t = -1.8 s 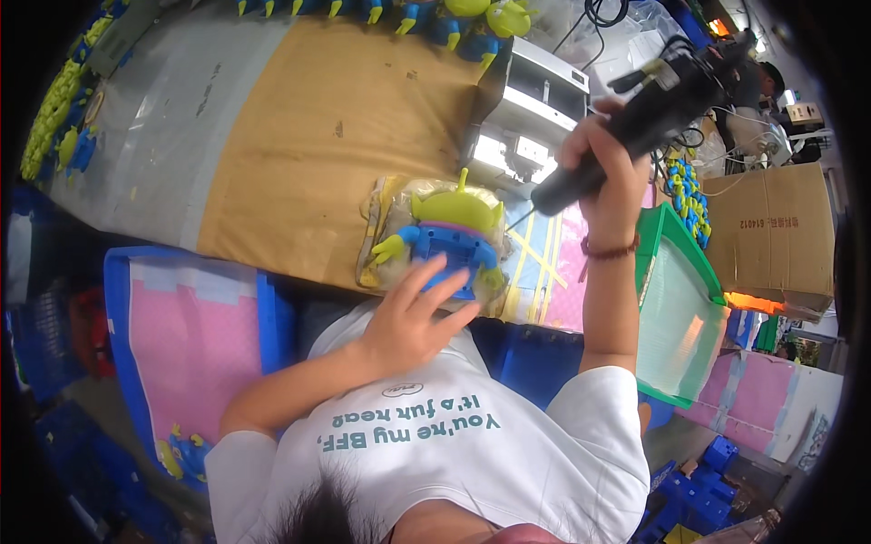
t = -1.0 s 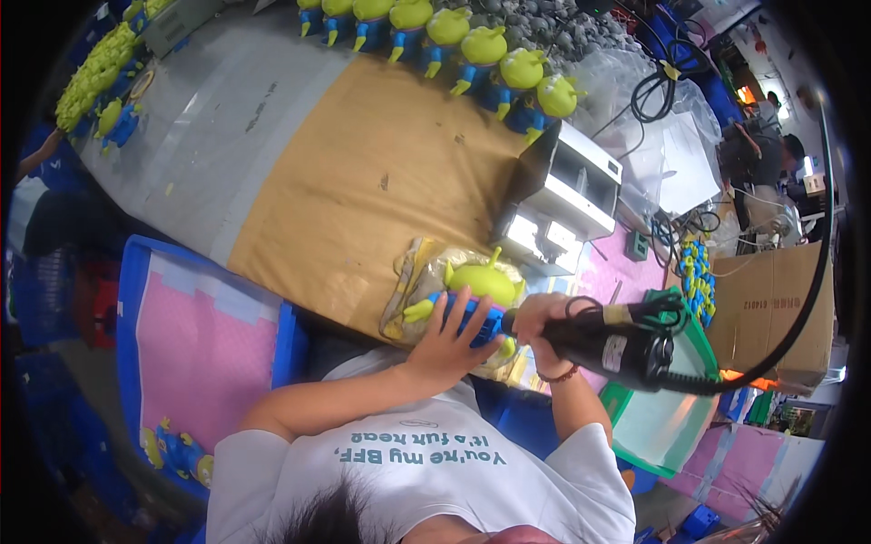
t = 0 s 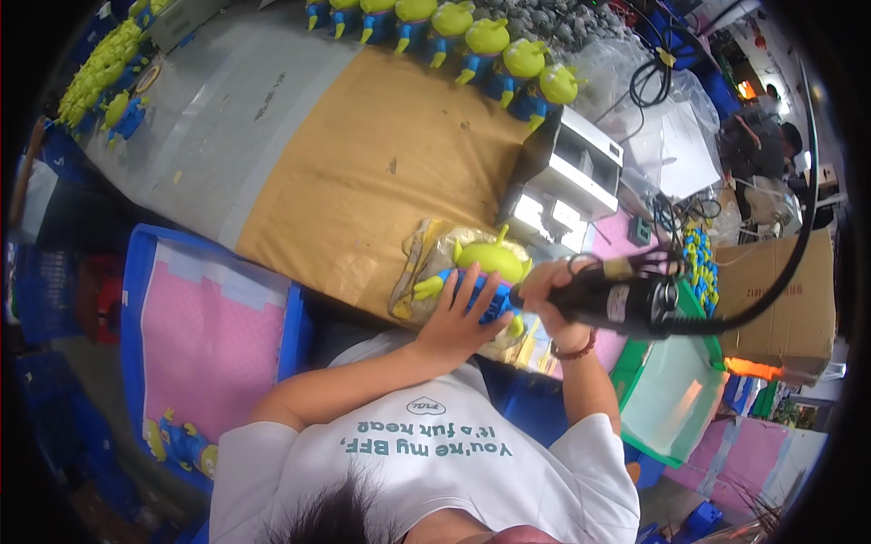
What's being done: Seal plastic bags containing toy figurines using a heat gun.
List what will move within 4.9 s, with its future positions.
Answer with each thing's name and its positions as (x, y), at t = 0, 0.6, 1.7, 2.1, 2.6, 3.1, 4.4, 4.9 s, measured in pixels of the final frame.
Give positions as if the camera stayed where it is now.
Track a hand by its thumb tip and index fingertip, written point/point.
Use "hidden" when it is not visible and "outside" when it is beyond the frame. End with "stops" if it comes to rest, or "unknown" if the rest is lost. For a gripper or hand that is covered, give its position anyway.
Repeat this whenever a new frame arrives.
black electric screwdriver: (606, 299) (638, 160) (566, 260) (562, 270) (638, 266) (630, 163) (626, 314) (600, 361)
left hand: (489, 331)/(507, 316) (475, 338)/(496, 325) (483, 343)/(499, 331) (484, 344)/(499, 334) (472, 338)/(493, 326) (475, 336)/(494, 326) (473, 333)/(482, 322) (470, 334)/(481, 326)
right hand: (524, 311)/(554, 285) (609, 157)/(616, 146) (510, 275)/(520, 234) (503, 289)/(528, 248) (577, 259)/(600, 222) (606, 161)/(606, 158) (551, 318)/(587, 277) (520, 360)/(548, 333)

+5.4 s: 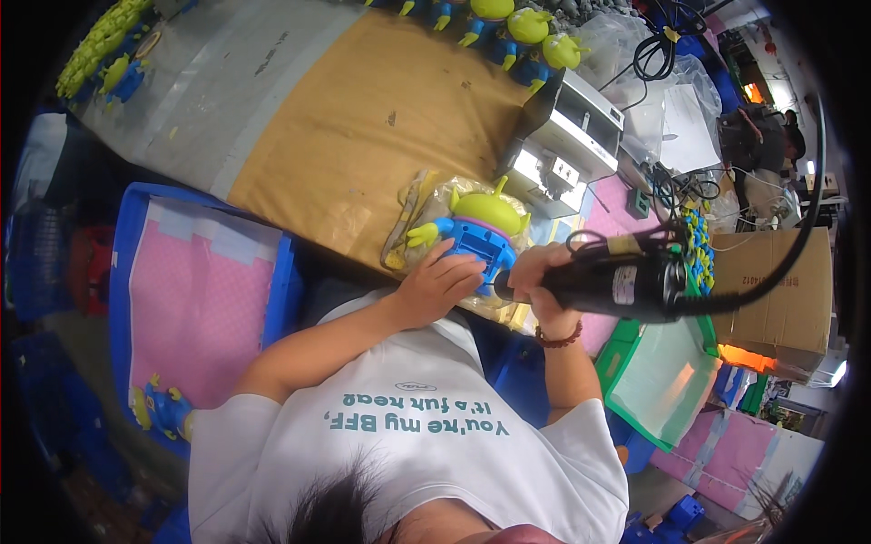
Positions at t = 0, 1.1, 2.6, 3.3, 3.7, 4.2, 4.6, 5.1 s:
black electric screwdriver: (599, 282) (635, 205) (697, 245) (638, 240) (642, 235) (620, 205) (624, 226) (658, 223)
green and blue alien figurine: (479, 238) (475, 240) (453, 235) outside outside stops
green and blue alien figurine: (181, 418) (181, 418) (181, 418) (181, 418) (181, 418) (182, 417) (195, 419) (169, 312)
left hand: (465, 291)/(478, 280) (453, 289)/(458, 261) (427, 202)/(425, 214) outside (285, 44)/(275, 27) (199, 406)/(172, 420) (180, 405)/(179, 412) (181, 319)/(132, 297)
right hand: (525, 291)/(549, 261) (572, 218)/(587, 170) (714, 253)/(708, 205) (641, 242)/(636, 242) (648, 255)/(642, 252) (651, 212)/(641, 214) (631, 213)/(627, 197) (641, 213)/(654, 190)

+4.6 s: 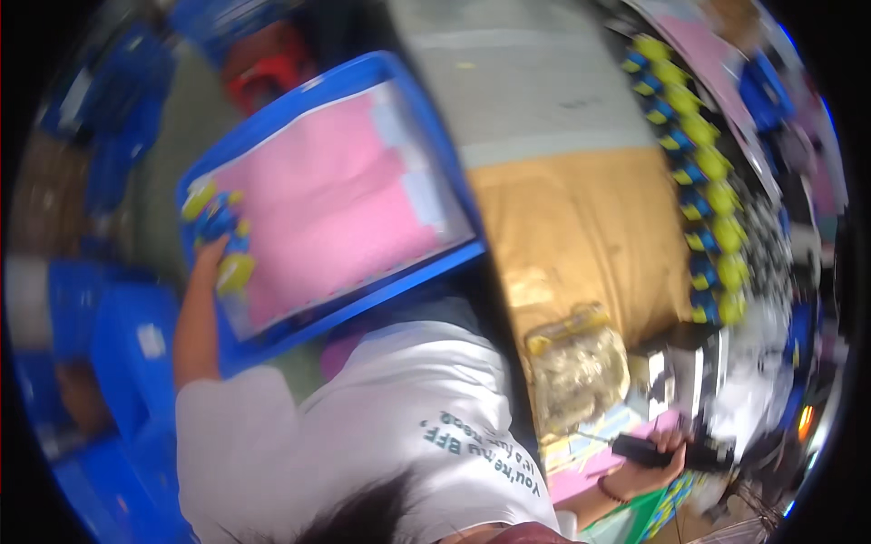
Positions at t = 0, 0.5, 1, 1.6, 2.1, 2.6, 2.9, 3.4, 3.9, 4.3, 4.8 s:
black electric screwdriver: (674, 453) (692, 467) (744, 419) (703, 463) (664, 469) (664, 467) (704, 461) (725, 412) (702, 425) (685, 419) (685, 421)
green and blue alien figurine: (231, 256) (355, 196) (611, 388) (599, 384) (595, 382) (599, 380) (607, 387) (599, 384) stops
left hand: (232, 233)/(223, 235) (347, 206)/(331, 143) (567, 401)/(605, 395) (562, 406)/(588, 415) (562, 408)/(587, 413) (562, 407)/(588, 413) (556, 398)/(594, 378) (570, 362)/(585, 344) (571, 357)/(588, 345) (569, 361)/(589, 347) (560, 378)/(588, 340)
right hand: (685, 449)/(691, 438) (691, 454)/(707, 447) (729, 393)/(737, 391) (683, 435)/(710, 428) (632, 432)/(640, 436) (630, 430)/(655, 427) (691, 436)/(707, 433) (724, 394)/(731, 386) (678, 395)/(714, 379) (641, 390)/(669, 379) (639, 392)/(673, 376)

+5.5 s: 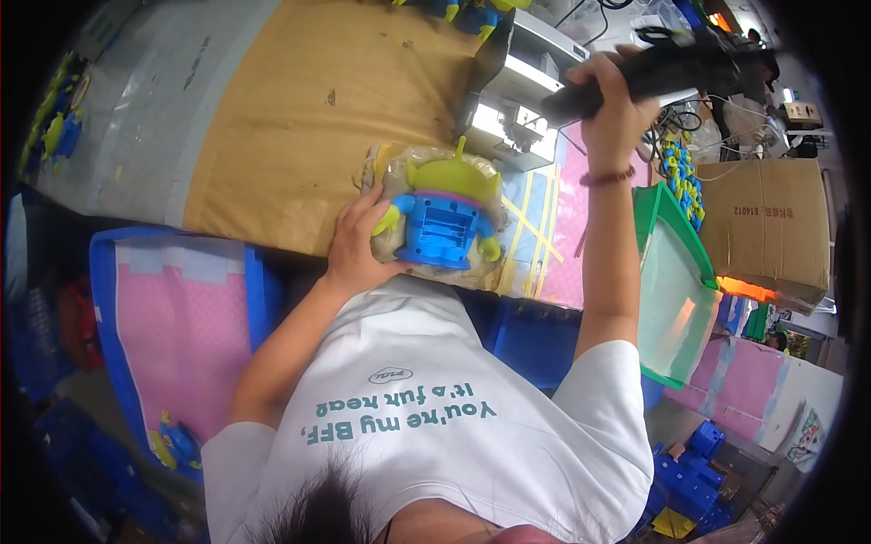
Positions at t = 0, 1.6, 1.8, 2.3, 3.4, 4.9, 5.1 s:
black electric screwdriver: (640, 78) (598, 268) (629, 213) (597, 64) (514, 222) (607, 162) (599, 160)
green and blue alien figurine: (445, 212) (446, 214) (445, 214) (449, 215) (428, 200) (142, 40) outside
left hand: (412, 261)/(387, 203) (411, 258)/(387, 204) (410, 257)/(384, 205) (411, 259)/(385, 203) (408, 257)/(384, 206) (135, 67)/(143, 68) (159, 16)/(165, 19)
right hand: (595, 61)/(607, 53) (510, 291)/(525, 247) (559, 228)/(583, 192) (570, 56)/(572, 46) (420, 261)/(417, 244) (607, 145)/(604, 151) (597, 144)/(596, 152)

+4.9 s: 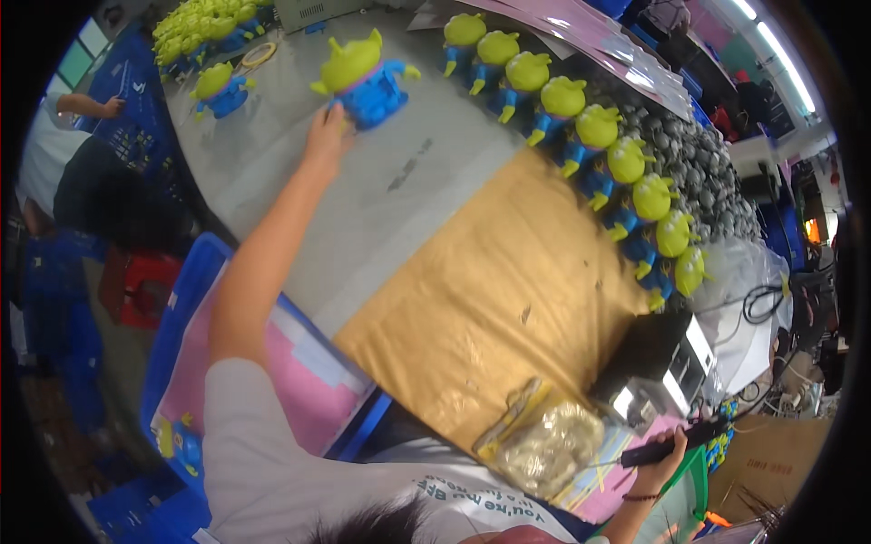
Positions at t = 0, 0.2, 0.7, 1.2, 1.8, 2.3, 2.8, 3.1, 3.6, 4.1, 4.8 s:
black electric screwdriver: (674, 443) (670, 441) (676, 446) (675, 458) (655, 496) (663, 486) (724, 467) (717, 409) (688, 509) (645, 519) (647, 519)
green and blue alien figurine: (363, 84) (397, 37) (423, 34) (423, 34) (423, 34) (423, 34) (423, 34) (423, 34) hidden hidden hidden
green and blue alien figurine: (180, 443) (180, 443) (180, 443) (178, 443) (181, 432) (231, 400) (569, 456) (555, 454) stops
left hand: (339, 106)/(344, 109) (380, 51)/(382, 59) (384, 134)/(376, 110) (215, 439)/(186, 435) (190, 424)/(168, 449) (208, 432)/(245, 386) (553, 469)/(568, 461) (501, 471)/(511, 470) (548, 477)/(574, 480) (545, 486)/(570, 477) (547, 486)/(569, 476)
right hand: (681, 432)/(677, 434) (675, 428)/(671, 432) (678, 437)/(677, 437) (693, 456)/(687, 459) (686, 508)/(675, 512) (671, 477)/(667, 477) (712, 450)/(731, 438) (704, 401)/(711, 385) (657, 502)/(694, 476) (604, 509)/(633, 496) (593, 513)/(617, 498)

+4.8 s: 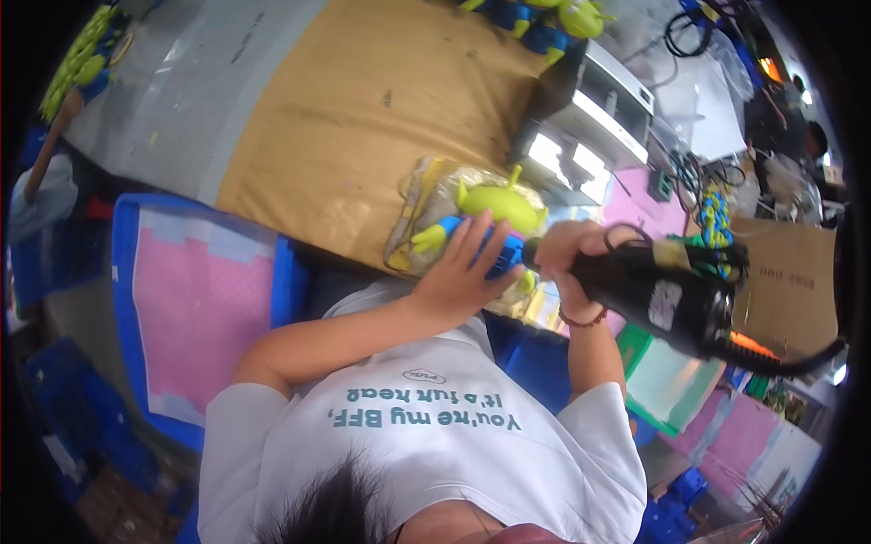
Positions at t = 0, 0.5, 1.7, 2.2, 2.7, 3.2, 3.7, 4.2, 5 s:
black electric screwdriver: (640, 288) (713, 153) (668, 212) (604, 242) (600, 246) (696, 240) (667, 141) (650, 299) (628, 327)
left hand: (494, 287)/(517, 267) (456, 267)/(453, 215) (432, 241)/(440, 212) (436, 244)/(443, 215) (443, 255)/(440, 212) (443, 281)/(435, 219) stops
right hand: (548, 291)/(572, 256) (668, 127)/(680, 121) (597, 202)/(638, 124) (498, 248)/(513, 213) (494, 262)/(517, 206) (644, 220)/(668, 192) (640, 126)/(645, 106) (570, 294)/(599, 253) (542, 322)/(549, 301)

